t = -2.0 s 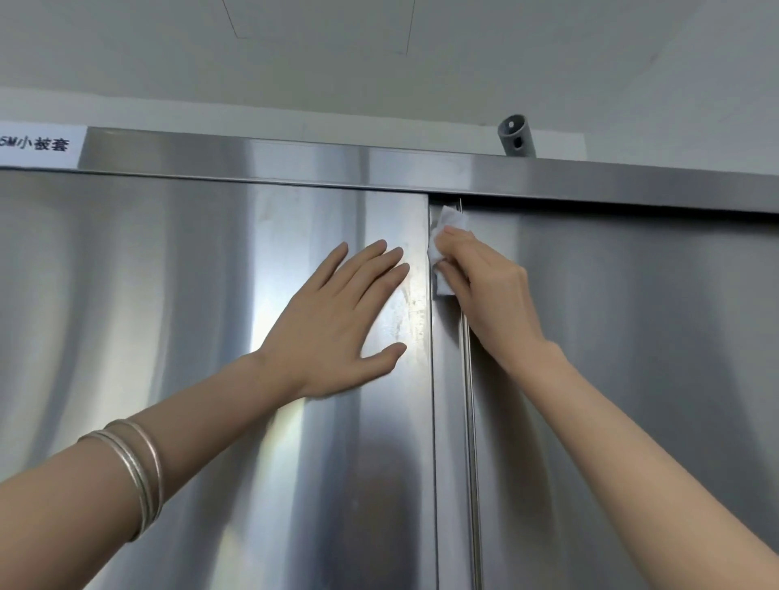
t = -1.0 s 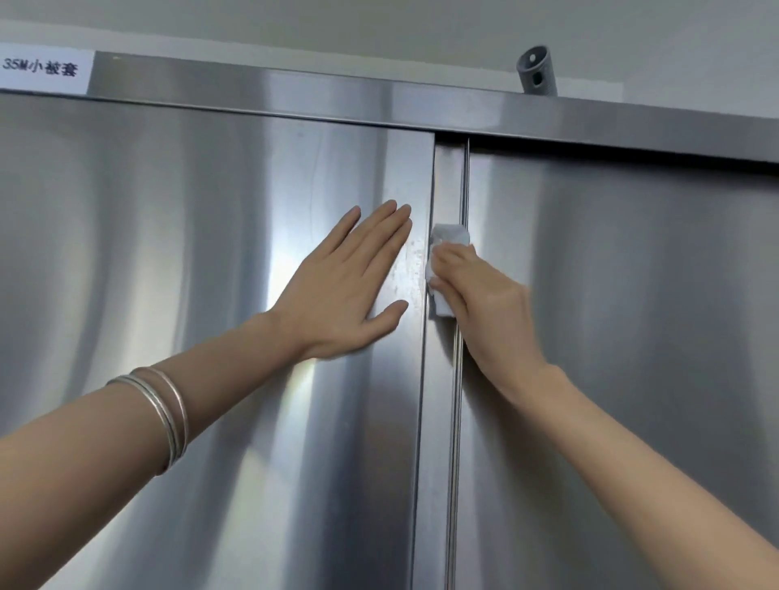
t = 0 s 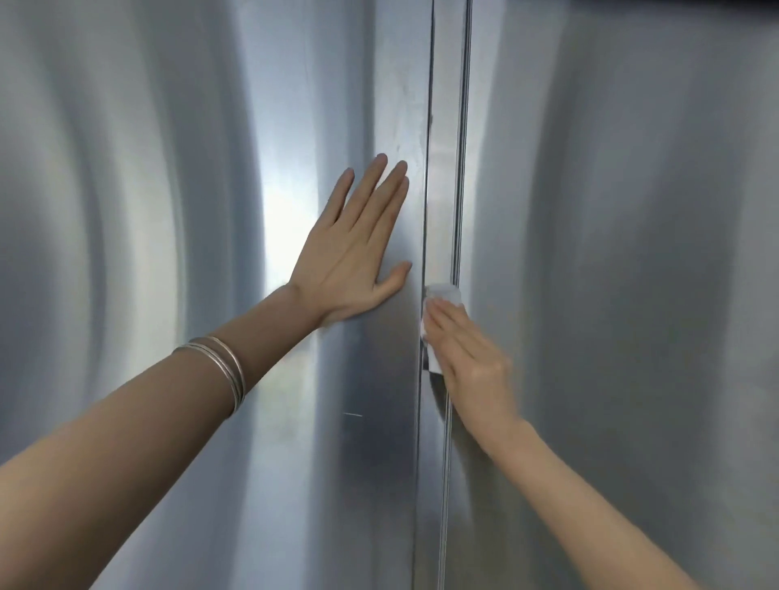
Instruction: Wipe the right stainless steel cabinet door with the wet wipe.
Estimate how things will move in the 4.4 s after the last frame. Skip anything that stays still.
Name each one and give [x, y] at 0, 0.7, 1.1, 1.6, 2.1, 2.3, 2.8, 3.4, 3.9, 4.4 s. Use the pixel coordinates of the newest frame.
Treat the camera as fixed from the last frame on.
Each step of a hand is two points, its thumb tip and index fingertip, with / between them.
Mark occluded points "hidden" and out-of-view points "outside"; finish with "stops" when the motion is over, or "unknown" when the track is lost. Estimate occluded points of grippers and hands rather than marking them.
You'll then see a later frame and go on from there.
white wet wipe: [438, 314] [435, 432] [430, 520] [432, 544] [429, 568] outside outside [769, 405] [758, 389] [682, 393]
stainless steel sliding cabinet door: [627, 292] [627, 292] [627, 292] [627, 292] [627, 292] [627, 292] [627, 292] [662, 321] [647, 320] [615, 324]
left hand: [407, 251]/[400, 177] [417, 406]/[437, 358] [412, 434]/[434, 392] [400, 498]/[424, 459] [397, 500]/[422, 464] [396, 501]/[422, 466] [437, 499]/[466, 462] [674, 423]/[693, 357] [664, 421]/[694, 346] [598, 419]/[622, 346]
right hand: [439, 334]/[432, 312] [432, 449]/[425, 432] [428, 533]/[424, 516] [424, 564]/[421, 548] outside/[421, 581] outside outside [764, 418]/[762, 418] [750, 403]/[750, 397] [682, 412]/[674, 398]

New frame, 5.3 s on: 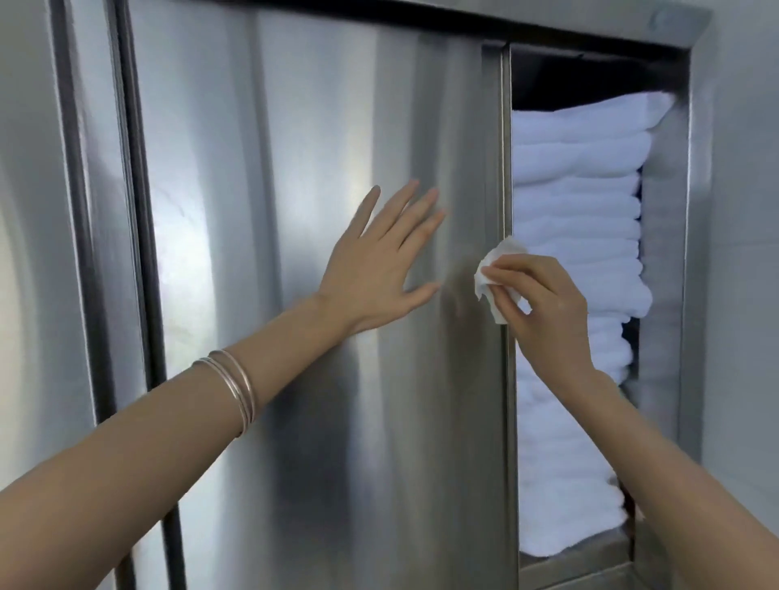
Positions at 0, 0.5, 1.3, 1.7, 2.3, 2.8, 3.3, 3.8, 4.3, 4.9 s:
white wet wipe: [497, 274] [489, 186] [502, 61] [499, 59] [488, 213] [492, 291] [491, 318] [497, 378] [495, 395] [498, 470]
stainless steel sliding cabinet door: [329, 328] [310, 286] stops
left hand: [438, 276]/[434, 208] [453, 211]/[446, 142] [443, 213]/[439, 134] [441, 213]/[423, 128] [452, 283]/[446, 212] [449, 323]/[445, 256] [451, 320]/[445, 254] [455, 327]/[450, 256] [439, 441]/[447, 379] [432, 533]/[456, 468]
right hand: [500, 280]/[493, 269] [488, 197]/[485, 180] [472, 97]/[484, 64] [471, 95]/[481, 71] [497, 256]/[483, 218] [493, 302]/[488, 286] [495, 334]/[489, 313] [483, 412]/[486, 380] [492, 427]/[489, 397] [493, 502]/[491, 470]

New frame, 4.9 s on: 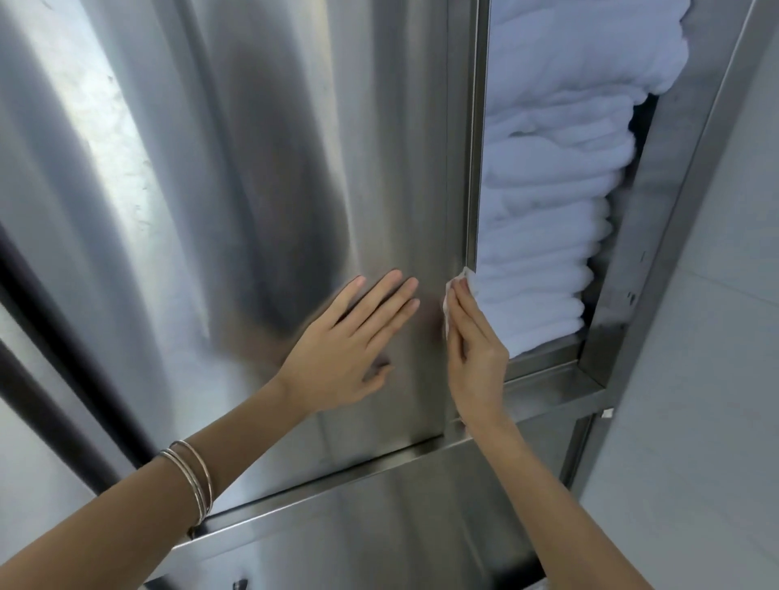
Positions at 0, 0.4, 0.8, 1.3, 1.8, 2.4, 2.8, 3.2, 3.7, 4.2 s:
white wet wipe: [459, 287] [457, 346] [457, 410] [517, 425] [556, 391] [561, 393] [553, 396] [486, 478] outside outside
stainless steel sliding cabinet door: [280, 195] [280, 195] [280, 195] [334, 234] [373, 230] [371, 244] [350, 268] stops
left hand: [387, 349]/[411, 287] [389, 348]/[411, 287] [394, 348]/[413, 286] [448, 337]/[468, 272] [527, 318]/[556, 253] [562, 307]/[591, 244] [532, 343]/[552, 299] [439, 567]/[426, 501] outside outside
right hand: [451, 318]/[452, 288] [451, 363]/[453, 343] [454, 428]/[447, 413] [520, 439]/[512, 423] [560, 401]/[550, 389] [562, 399]/[556, 391] [551, 409]/[550, 396] [489, 499]/[484, 487] outside outside

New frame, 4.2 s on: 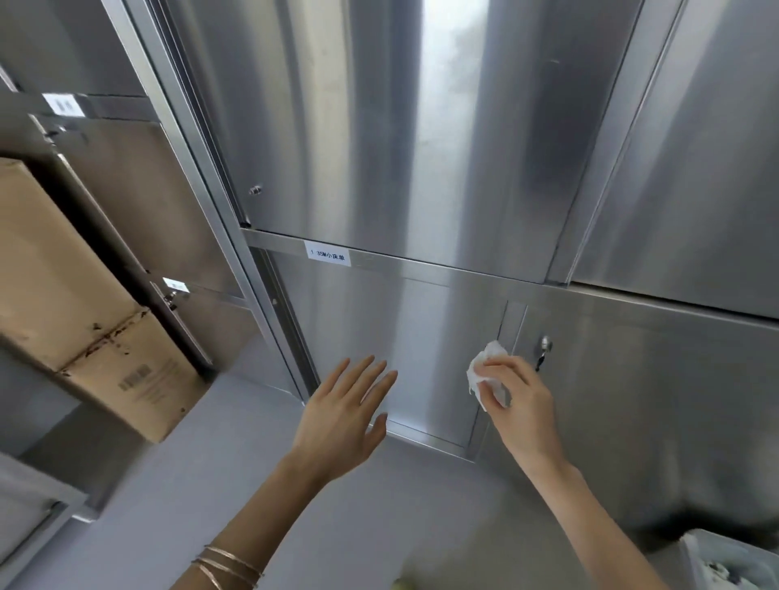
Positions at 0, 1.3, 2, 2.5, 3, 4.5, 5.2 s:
white wet wipe: [487, 371] [261, 263] [265, 253] [262, 252] [266, 256] [294, 325] [298, 330]
left hand: [381, 419]/[388, 374] [221, 291]/[236, 263] [261, 276]/[251, 247] [262, 273]/[250, 248] [262, 271]/[248, 248] [273, 314]/[274, 299] [283, 327]/[287, 314]
right hand: [487, 387]/[480, 375] [260, 276]/[255, 268] [268, 257]/[267, 247] [263, 249]/[262, 247] [267, 261]/[266, 258] [293, 329]/[292, 328] [296, 334]/[295, 332]

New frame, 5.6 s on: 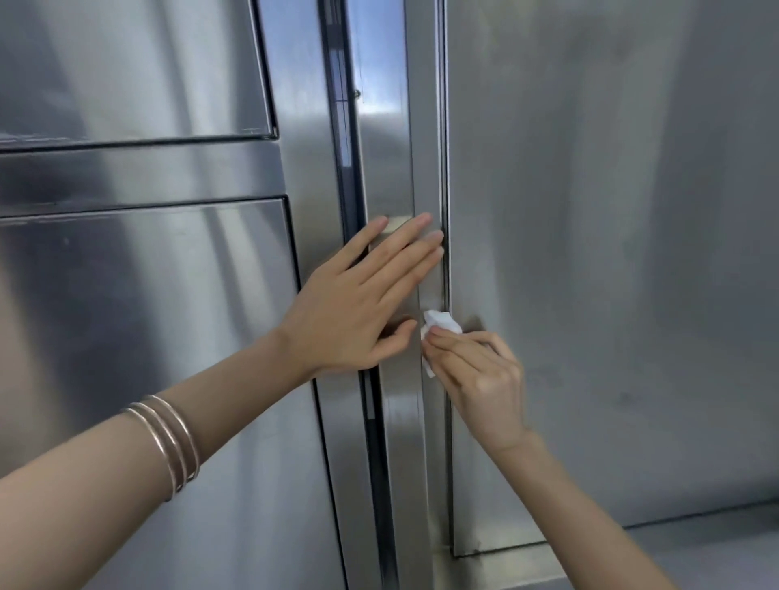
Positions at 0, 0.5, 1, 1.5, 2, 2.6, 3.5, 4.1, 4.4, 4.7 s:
white wet wipe: [438, 332] [438, 382] [439, 426] [439, 479] [439, 490] [439, 495] [435, 188] [427, 49] [461, 207] [704, 132]
left hand: [413, 304]/[432, 235] [409, 323]/[433, 260] [407, 393]/[434, 339] [406, 393]/[432, 339] [407, 391]/[430, 337] [408, 393]/[432, 339] [395, 248]/[404, 158] [376, 134]/[381, 26] [408, 192]/[410, 109] [593, 207]/[599, 188]
right hand: [431, 345]/[427, 342] [432, 395]/[430, 393] [432, 439]/[433, 441] [434, 494]/[439, 493] [437, 502]/[438, 506] [434, 511]/[438, 512] [426, 235]/[420, 208] [419, 83]/[417, 80] [456, 227]/[457, 225] [708, 153]/[703, 144]

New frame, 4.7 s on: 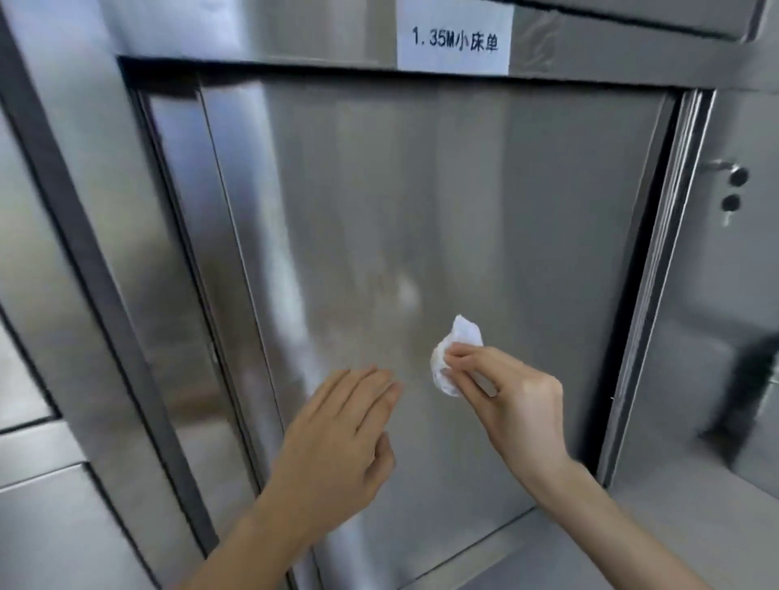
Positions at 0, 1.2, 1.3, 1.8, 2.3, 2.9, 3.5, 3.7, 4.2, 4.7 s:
white wet wipe: [455, 353] outside outside outside [694, 150] [700, 123] [698, 129] [697, 118] [688, 176] [677, 198]
left hand: [379, 428]/[392, 387] outside outside [719, 189]/[700, 156] [615, 218]/[630, 171] [634, 218]/[636, 174] [622, 220]/[638, 174] [622, 221]/[635, 176] [623, 221]/[640, 174] [626, 227]/[637, 178]
right hand: [459, 367]/[453, 368] outside outside outside [693, 156]/[692, 149] [697, 129]/[691, 131] [698, 129]/[692, 128] [713, 103]/[694, 107] [686, 181]/[685, 177] [675, 200]/[676, 197]

